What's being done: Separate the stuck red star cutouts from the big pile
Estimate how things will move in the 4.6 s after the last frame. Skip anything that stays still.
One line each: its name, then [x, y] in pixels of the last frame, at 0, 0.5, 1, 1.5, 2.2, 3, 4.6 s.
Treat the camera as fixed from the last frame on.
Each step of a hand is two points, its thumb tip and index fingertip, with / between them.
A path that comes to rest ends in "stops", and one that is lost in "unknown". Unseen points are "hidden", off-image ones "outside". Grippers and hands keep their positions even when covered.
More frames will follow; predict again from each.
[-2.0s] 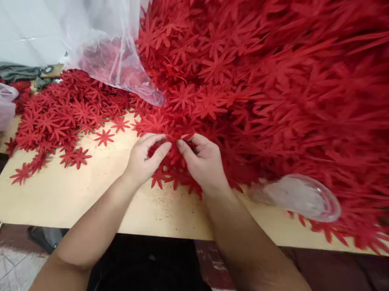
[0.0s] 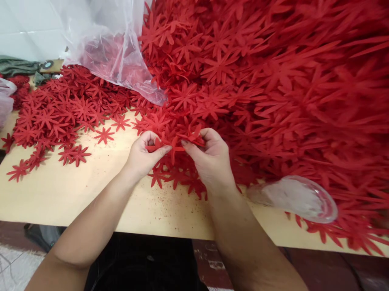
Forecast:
stack of red star cutouts: [174, 145] [169, 148] [160, 140] [155, 128] hidden hidden hidden
left hand: [177, 147]/[158, 147] [173, 142]/[165, 145] [165, 133]/[153, 143] [173, 141]/[165, 147] [114, 136]/[112, 131] [130, 116]/[136, 106] [151, 142]/[177, 127]
right hand: [180, 138]/[192, 141] [161, 155]/[173, 150] [209, 129]/[212, 133] [182, 140]/[184, 139] [204, 157]/[198, 149] [178, 172]/[175, 165] [165, 131]/[152, 114]

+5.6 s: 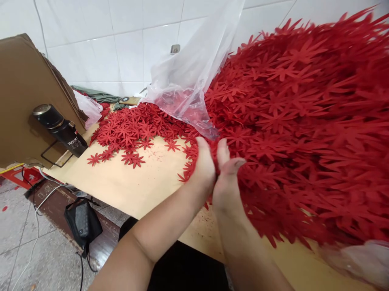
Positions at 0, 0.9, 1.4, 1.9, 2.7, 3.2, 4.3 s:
stack of red star cutouts: hidden hidden hidden [216, 158] [212, 157] [213, 161] [224, 168]
left hand: [199, 142]/[215, 139] [228, 132]/[212, 123] [268, 160]/[244, 141] [209, 132]/[213, 134] [207, 156]/[207, 152] [212, 162]/[210, 160] [222, 172]/[219, 173]
right hand: [243, 158]/[220, 138] [264, 161]/[216, 137] [285, 155]/[227, 139] [225, 161]/[227, 160] outside [337, 224]/[330, 222] [229, 157]/[230, 168]

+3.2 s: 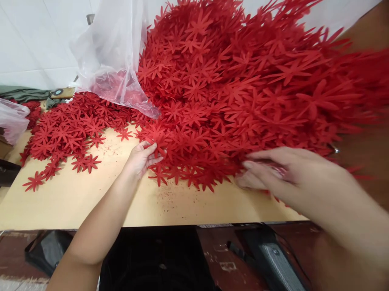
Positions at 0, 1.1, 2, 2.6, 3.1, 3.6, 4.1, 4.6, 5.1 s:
stack of red star cutouts: [158, 144] [167, 147] [159, 147] [155, 148] [162, 147] [164, 144] [167, 139] [162, 137] [160, 132]
left hand: [158, 145]/[156, 144] [168, 151]/[165, 153] [153, 147]/[160, 144] [147, 143]/[161, 138] [155, 141]/[160, 144] [163, 147]/[156, 154] [158, 148]/[157, 148] [155, 146]/[154, 142] [151, 141]/[148, 134]
right hand: [237, 167]/[234, 165] [167, 137]/[171, 146] [240, 183]/[247, 179] [131, 193]/[140, 164] [156, 148]/[157, 145] [160, 146]/[164, 142] [176, 126]/[179, 133] [169, 119]/[173, 129] [165, 129]/[167, 137]

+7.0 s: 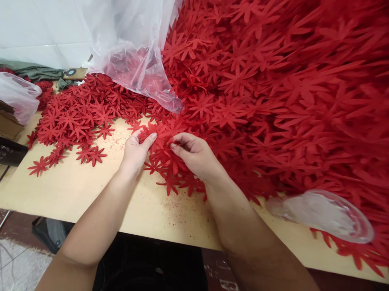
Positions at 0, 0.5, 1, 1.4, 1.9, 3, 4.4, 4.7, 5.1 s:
stack of red star cutouts: [160, 139] [168, 137] [170, 134] [172, 136] [166, 130] [167, 128] [171, 137] [171, 138] [170, 134]
left hand: [162, 132]/[153, 132] [167, 135]/[161, 134] [170, 136]/[164, 141] [168, 134]/[160, 141] [167, 143]/[168, 138] [163, 139]/[163, 142] [164, 139]/[160, 142] [160, 140]/[160, 133] [165, 135]/[163, 137]
right hand: [165, 147]/[170, 146] [175, 137]/[175, 137] [170, 139]/[175, 141] [186, 128]/[186, 125] [175, 137]/[178, 126] [186, 129]/[192, 127] [186, 127]/[191, 137] [202, 120]/[202, 141] [198, 121]/[200, 141]

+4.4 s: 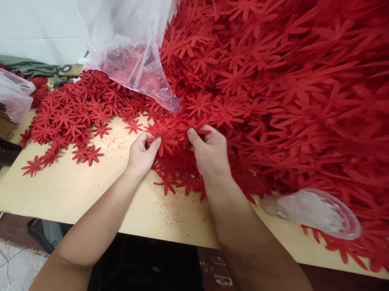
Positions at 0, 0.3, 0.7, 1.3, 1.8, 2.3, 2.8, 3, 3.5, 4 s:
stack of red star cutouts: [169, 136] [169, 137] [168, 134] [168, 135] [171, 134] [171, 133] [167, 136] [172, 130] [167, 131] [163, 130]
red star cutout: hidden hidden hidden hidden hidden hidden hidden hidden [197, 127] [186, 125]
left hand: [162, 138]/[158, 141] [158, 139]/[158, 132] [163, 134]/[160, 137] [162, 139]/[158, 135] [170, 138]/[163, 134] [158, 134]/[156, 142] [171, 141]/[165, 134] [164, 141]/[162, 136] [158, 137]/[154, 129] [156, 135]/[154, 138]
right hand: [184, 126]/[189, 137] [200, 119]/[199, 140] [196, 120]/[197, 140] [179, 131]/[183, 123] [173, 133]/[174, 139] [189, 127]/[196, 117] [165, 143]/[166, 138] [174, 132]/[172, 139] [177, 130]/[178, 132] [173, 131]/[171, 136]

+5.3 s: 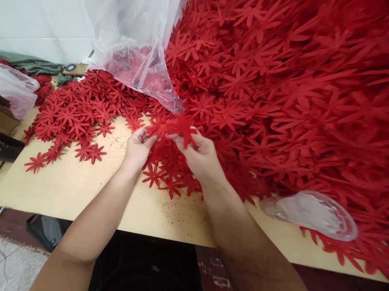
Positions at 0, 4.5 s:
left hand: [158, 136]/[158, 130] [154, 163]/[158, 147]
right hand: [176, 136]/[169, 140] [106, 137]/[110, 134]

